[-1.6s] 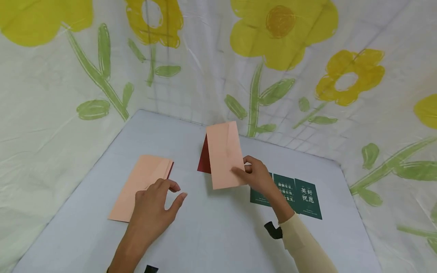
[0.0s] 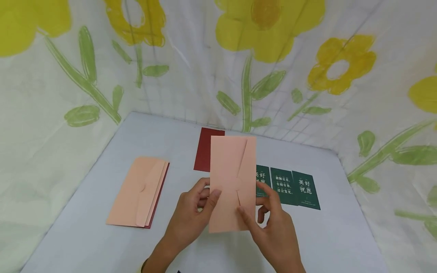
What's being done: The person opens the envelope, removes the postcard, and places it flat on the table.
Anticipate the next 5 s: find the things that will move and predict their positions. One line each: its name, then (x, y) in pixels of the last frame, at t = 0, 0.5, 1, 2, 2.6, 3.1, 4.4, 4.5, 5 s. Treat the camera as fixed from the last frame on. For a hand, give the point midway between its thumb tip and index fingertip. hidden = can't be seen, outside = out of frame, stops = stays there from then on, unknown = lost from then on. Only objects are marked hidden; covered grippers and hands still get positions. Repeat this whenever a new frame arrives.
pink envelope: (233, 184) (233, 185) (230, 187) (235, 187) (234, 188) (214, 180) stops
green postcard with four lines of white text: hidden hidden (247, 185) (253, 183) (253, 197) (279, 188) (263, 223) stops
left hand: (219, 190) (218, 191) (215, 191) (217, 200) (215, 195) (195, 186) stops
right hand: (244, 196) (242, 193) (258, 196) (250, 196) (254, 200) (295, 191) (272, 218) stops

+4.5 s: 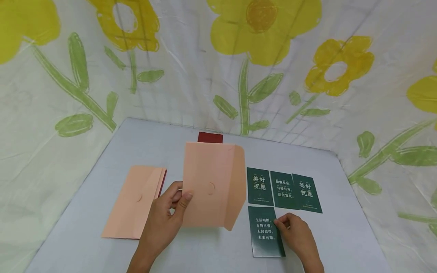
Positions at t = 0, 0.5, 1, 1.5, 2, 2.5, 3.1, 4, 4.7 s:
pink envelope: (210, 185) (212, 186) (222, 191) (230, 201) (232, 202) (233, 204) (193, 204) (141, 202) (140, 202)
green postcard with four lines of white text: (266, 231) (266, 232) (257, 248) stops
left hand: (190, 193) (192, 193) (202, 197) (218, 200) (215, 197) (218, 200) (179, 192) (130, 194) (133, 197)
right hand: (274, 224) (275, 225) (256, 201) (236, 206) (237, 210) (236, 210) (221, 218) (238, 216) (228, 152)

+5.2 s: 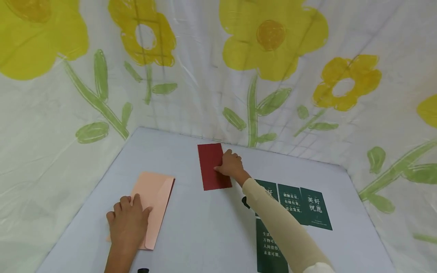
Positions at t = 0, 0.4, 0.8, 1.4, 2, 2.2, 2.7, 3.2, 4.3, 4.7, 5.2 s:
dark red envelope: (214, 166) (213, 173) (223, 177) (237, 205) (243, 230) (244, 230) (241, 227) (247, 231) (232, 219) stops
green postcard with three lines of white text: hidden hidden hidden hidden hidden hidden (276, 246) (277, 253) (328, 233) (318, 250) (308, 254)
left hand: (140, 204) (137, 201) (170, 194) (228, 213) (242, 229) (243, 230) (236, 223) (240, 231) (224, 217) stops
right hand: (218, 163) (217, 173) (226, 176) (245, 202) (253, 232) (256, 235) (284, 239) (266, 238) (334, 235) (328, 243) (316, 250)

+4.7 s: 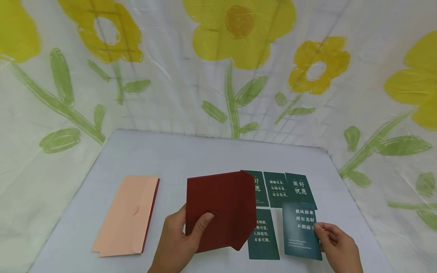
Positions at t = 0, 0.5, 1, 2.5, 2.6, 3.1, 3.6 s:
green postcard with three lines of white text: (301, 231) (294, 235) (290, 234) stops
right hand: (314, 223) (304, 231) (300, 226) (230, 214) (230, 213) (220, 216) unknown

